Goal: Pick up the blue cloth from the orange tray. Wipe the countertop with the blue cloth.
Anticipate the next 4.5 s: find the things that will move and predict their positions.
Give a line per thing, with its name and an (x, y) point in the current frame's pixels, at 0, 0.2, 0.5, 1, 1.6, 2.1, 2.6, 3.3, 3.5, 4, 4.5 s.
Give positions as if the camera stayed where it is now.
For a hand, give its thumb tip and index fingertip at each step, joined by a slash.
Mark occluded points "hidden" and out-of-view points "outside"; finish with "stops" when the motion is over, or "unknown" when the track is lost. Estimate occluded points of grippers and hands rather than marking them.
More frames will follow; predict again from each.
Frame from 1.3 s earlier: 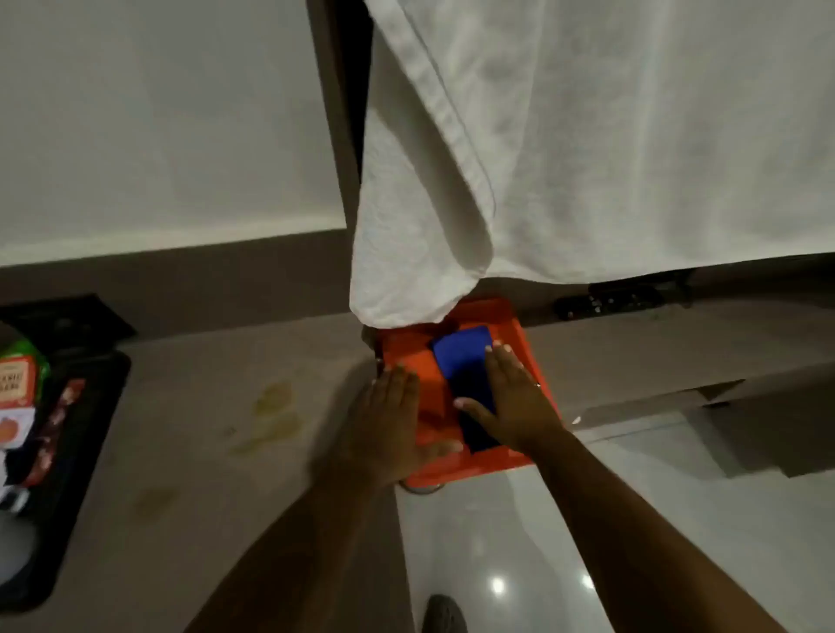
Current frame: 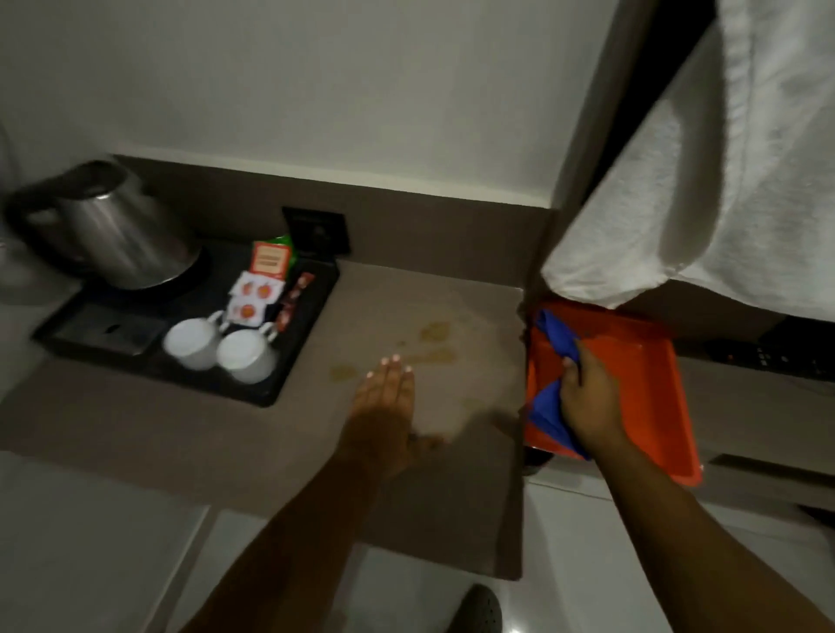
blue cloth: (556, 384) (456, 443) (442, 455) (477, 414) (438, 410) (465, 385) (473, 390) (441, 370) (445, 336) (354, 410) (428, 399)
left hand: (450, 438)/(407, 370) (350, 457)/(301, 434) (300, 454)/(236, 424) (264, 426)/(183, 411) (264, 423)/(202, 403) (264, 422)/(202, 400) (264, 424)/(202, 401) (255, 425)/(191, 400) stops
right hand: (567, 365)/(574, 347) (451, 419)/(466, 391) (409, 435)/(437, 397) (453, 396)/(480, 370) (413, 392)/(443, 365) (443, 366)/(472, 342) (451, 376)/(466, 345) (419, 358)/(431, 328) (424, 322)/(453, 303) (333, 412)/(332, 372) (408, 384)/(447, 367)

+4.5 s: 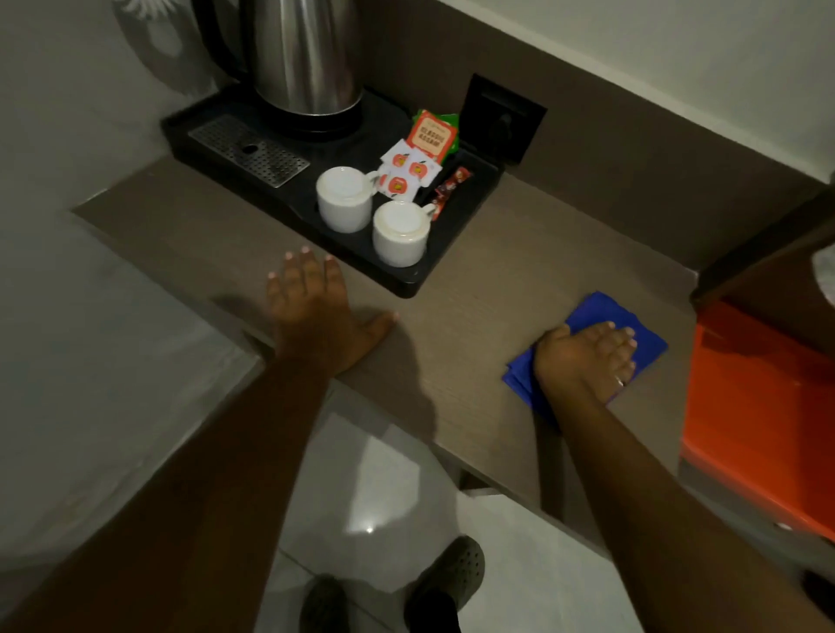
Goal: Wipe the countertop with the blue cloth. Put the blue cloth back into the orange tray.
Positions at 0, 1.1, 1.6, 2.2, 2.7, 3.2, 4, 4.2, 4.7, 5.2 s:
blue cloth: (582, 355) (527, 424) (556, 324) (608, 290) (514, 337) (483, 309) (552, 434) (563, 427) (782, 420) (747, 413)
left hand: (395, 314)/(325, 263) (396, 317)/(323, 262) (394, 315)/(323, 270) (393, 313)/(326, 268) (393, 310)/(323, 263) (393, 313)/(324, 257) (427, 387)/(372, 343) (500, 410)/(450, 351) (772, 404)/(737, 342) (757, 406)/(728, 352)
right hand: (567, 331)/(614, 328) (502, 405)/(519, 356) (538, 297)/(576, 283) (591, 263)/(626, 255) (493, 324)/(502, 287) (459, 289)/(495, 263) (547, 411)/(568, 371) (582, 405)/(593, 369) (797, 401)/(813, 380) (719, 390)/(762, 370)

